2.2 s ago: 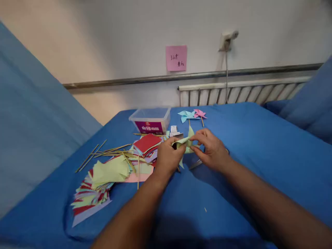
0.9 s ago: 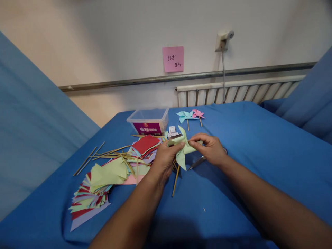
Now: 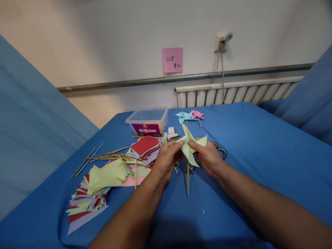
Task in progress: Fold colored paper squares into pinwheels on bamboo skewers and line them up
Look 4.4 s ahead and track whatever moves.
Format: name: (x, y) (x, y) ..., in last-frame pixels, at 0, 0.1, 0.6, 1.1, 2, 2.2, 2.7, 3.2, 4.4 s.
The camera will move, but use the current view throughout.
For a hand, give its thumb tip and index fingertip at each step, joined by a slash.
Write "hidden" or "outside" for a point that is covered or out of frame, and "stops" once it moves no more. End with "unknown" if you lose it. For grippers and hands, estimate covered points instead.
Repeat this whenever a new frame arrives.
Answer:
light green paper pinwheel on skewer: (188, 143) (188, 143) (188, 144) (188, 145) (190, 142) (190, 141) (190, 140) (196, 136) (189, 146)
left hand: (185, 141)/(187, 142) (179, 137)/(184, 138) (184, 140)/(185, 143) (183, 139)/(182, 143) (191, 146)/(190, 142) (188, 144)/(189, 142) (187, 144)/(187, 140) (199, 154)/(190, 151) (188, 145)/(187, 146)
right hand: (189, 143)/(191, 143) (189, 143)/(191, 142) (189, 143)/(187, 142) (188, 144)/(189, 145) (191, 140)/(188, 138) (192, 139)/(189, 138) (192, 141)/(189, 139) (197, 136)/(197, 136) (188, 145)/(187, 146)

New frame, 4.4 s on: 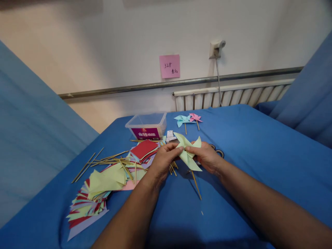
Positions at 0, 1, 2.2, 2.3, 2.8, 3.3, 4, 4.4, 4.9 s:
light green paper pinwheel on skewer: (187, 149) (176, 144) (175, 144) (175, 144) (174, 144) (176, 146) (172, 144) (172, 143) (172, 139)
left hand: (186, 148)/(185, 148) (179, 145)/(177, 144) (177, 144)/(175, 143) (177, 144)/(175, 144) (176, 144)/(175, 142) (179, 145)/(178, 142) (174, 142)/(172, 140) (174, 141)/(172, 139) (165, 138)/(170, 138)
right hand: (186, 148)/(185, 149) (183, 153)/(186, 155) (184, 155)/(183, 156) (184, 153)/(184, 155) (187, 151)/(188, 154) (183, 153)/(185, 155) (171, 173)/(178, 172) (172, 168)/(178, 171) (173, 164)/(179, 167)

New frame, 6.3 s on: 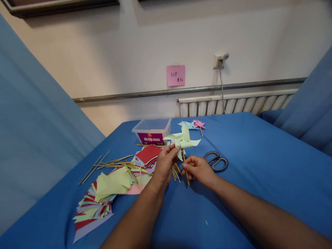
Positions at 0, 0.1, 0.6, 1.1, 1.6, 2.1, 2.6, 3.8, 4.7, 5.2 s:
light green paper pinwheel on skewer: (182, 141) (178, 143) (170, 145) (167, 145) (206, 118) (208, 122) (207, 123) (208, 123) stops
left hand: (180, 147)/(180, 147) (178, 145)/(178, 147) (172, 144)/(170, 145) (168, 144)/(167, 144) (175, 144)/(174, 144) (183, 151)/(181, 150) (187, 153)/(184, 152) (190, 157)/(188, 156) (191, 162)/(192, 159) (155, 156)/(152, 151)
right hand: (180, 165)/(185, 167) (179, 168)/(184, 171) (176, 175)/(182, 175) (177, 178)/(183, 178) (207, 139)/(207, 144) (215, 135)/(214, 137) (214, 134)/(214, 135) (214, 133)/(214, 135) (196, 142)/(196, 141) (188, 157)/(187, 157)

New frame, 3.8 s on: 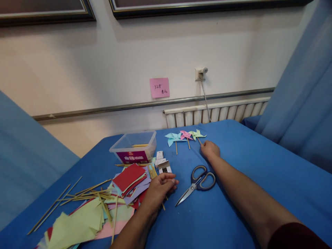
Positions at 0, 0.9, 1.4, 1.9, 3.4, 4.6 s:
red paper square: (129, 177) (129, 177) (135, 179) (132, 176) (177, 164) (169, 165)
left hand: (177, 180)/(175, 177) (178, 185)/(180, 181) (137, 182)/(134, 176) (135, 187)/(131, 186) (166, 168)/(169, 164) (165, 163)/(166, 159)
right hand: (203, 145)/(203, 147) (183, 161)/(183, 159) (176, 178)/(175, 178) (175, 180)/(174, 181) (190, 154)/(179, 166) (186, 162)/(181, 168)

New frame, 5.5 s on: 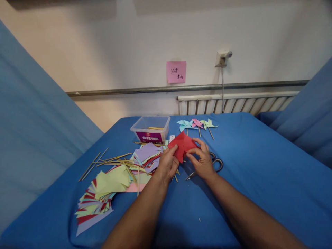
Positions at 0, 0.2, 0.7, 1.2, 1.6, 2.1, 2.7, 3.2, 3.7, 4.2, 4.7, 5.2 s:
red paper square: (182, 146) (183, 147) (183, 148) (183, 148) (183, 148) (183, 149) (183, 149) (187, 152) (190, 157) (193, 149) (190, 151) (179, 146)
left hand: (179, 145)/(180, 142) (182, 146)/(182, 143) (189, 152)/(187, 147) (190, 153)/(187, 149) (190, 152)/(187, 148) (190, 153)/(187, 149) (190, 153)/(186, 149) (189, 155)/(187, 149) (192, 160)/(190, 154) (192, 152)/(191, 152) (192, 154)/(191, 154) (179, 147)/(178, 145)
right hand: (188, 155)/(187, 154) (190, 153)/(190, 155) (191, 152)/(191, 156) (190, 153)/(191, 157) (190, 154)/(191, 157) (190, 154)/(191, 158) (190, 154)/(191, 158) (194, 148)/(198, 142) (190, 156)/(190, 150) (196, 147)/(194, 145) (194, 149)/(194, 147) (189, 158)/(184, 150)

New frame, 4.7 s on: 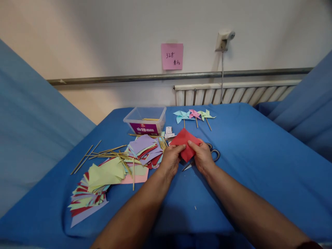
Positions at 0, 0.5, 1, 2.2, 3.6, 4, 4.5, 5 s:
red paper square: (186, 143) (174, 138) (177, 139) (182, 141) (184, 144) (188, 153) (190, 143) (186, 144)
left hand: (187, 145)/(186, 146) (174, 139)/(173, 136) (178, 141)/(176, 137) (185, 144)/(183, 143) (186, 148)/(184, 146) (188, 156)/(189, 149) (188, 145)/(186, 146) (187, 145)/(186, 146)
right hand: (189, 141)/(189, 139) (184, 150)/(179, 142) (189, 148)/(181, 144) (186, 145)/(189, 149) (192, 139)/(194, 134) (185, 152)/(185, 145) (191, 140)/(193, 137) (190, 142)/(192, 137)

